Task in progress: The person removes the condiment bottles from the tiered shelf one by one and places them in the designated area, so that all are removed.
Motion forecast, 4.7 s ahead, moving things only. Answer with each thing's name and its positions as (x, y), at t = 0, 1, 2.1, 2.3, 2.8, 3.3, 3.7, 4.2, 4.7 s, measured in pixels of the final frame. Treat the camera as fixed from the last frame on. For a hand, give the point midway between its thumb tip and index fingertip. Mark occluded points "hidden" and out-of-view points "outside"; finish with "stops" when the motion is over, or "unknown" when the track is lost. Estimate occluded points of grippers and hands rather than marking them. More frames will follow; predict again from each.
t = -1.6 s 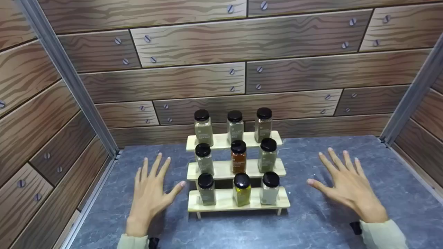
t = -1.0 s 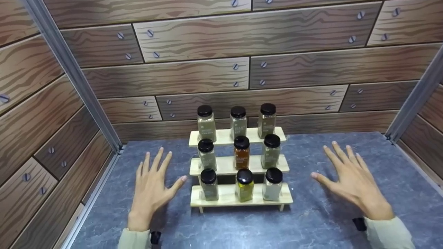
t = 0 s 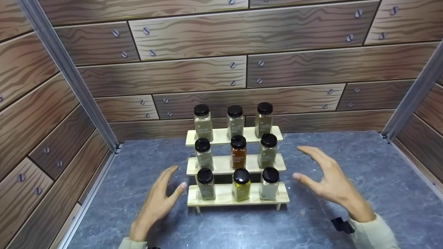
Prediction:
black-capped bottle of white seasoning: (269, 184) (269, 184) (275, 178) (279, 172) (292, 164) (302, 157) (302, 157) (299, 159) (296, 163)
left hand: (190, 176) (203, 192) (203, 195) stops
right hand: (299, 163) (275, 179) (277, 175) (280, 170) (294, 161) (304, 155) (305, 154) (302, 156) (300, 159)

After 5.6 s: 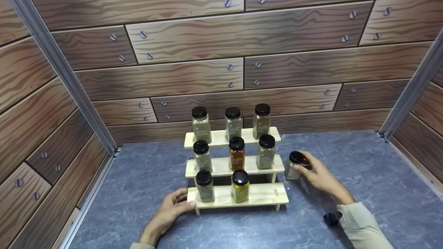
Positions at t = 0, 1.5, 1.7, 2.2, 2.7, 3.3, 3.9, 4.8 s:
black-capped bottle of yellow seasoning: (240, 186) (240, 186) (240, 186) (240, 186) (240, 186) (241, 186) (245, 182) (264, 169)
right hand: (297, 163) (288, 159) (276, 165) (255, 175) (247, 180) (243, 183) (247, 181) (265, 169)

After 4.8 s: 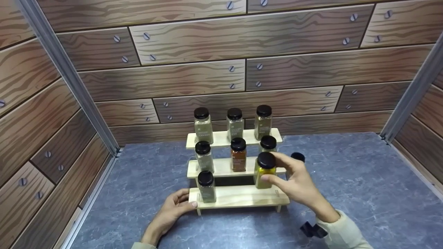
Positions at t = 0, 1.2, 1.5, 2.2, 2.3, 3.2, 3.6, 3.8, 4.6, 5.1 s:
black-capped bottle of yellow seasoning: (265, 170) (297, 156) (304, 153) (317, 149) (318, 150) (314, 162) (313, 165) stops
right hand: (266, 169) (299, 156) (307, 151) (319, 148) (320, 148) (317, 161) (316, 165) (316, 165) (317, 154) (302, 154)

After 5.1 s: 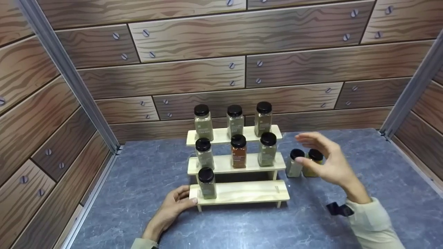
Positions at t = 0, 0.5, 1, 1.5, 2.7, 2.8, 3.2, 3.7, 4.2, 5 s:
black-capped bottle of dark gray seasoning: (207, 183) (207, 183) (207, 183) (207, 183) (207, 184) (206, 184) (210, 181) (224, 175) (244, 172) (286, 163)
right hand: (302, 151) (281, 160) (252, 172) (230, 176) (210, 183) (210, 183) (212, 179) (226, 174) (246, 172) (288, 163)

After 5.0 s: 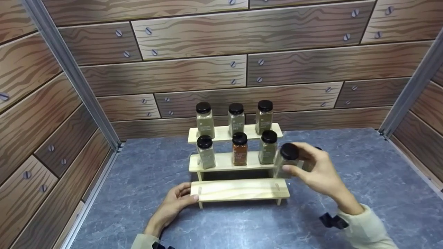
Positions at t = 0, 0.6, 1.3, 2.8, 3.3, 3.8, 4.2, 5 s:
black-capped bottle of dark gray seasoning: (286, 161) (318, 152) (337, 146) (331, 161) (329, 160) stops
right hand: (289, 161) (321, 153) (339, 146) (336, 159) (335, 160) (334, 159) (334, 150) (306, 143)

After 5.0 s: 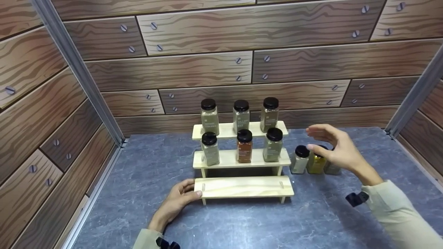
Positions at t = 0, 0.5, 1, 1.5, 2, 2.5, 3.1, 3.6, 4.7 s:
black-capped bottle of gray-green seasoning: (273, 145) (273, 145) (273, 145) (273, 145) (273, 144) (284, 143) (299, 145) (304, 149) (306, 165)
right hand: (312, 141) (294, 143) (286, 143) (276, 145) (275, 145) (286, 142) (300, 145) (305, 149) (308, 165)

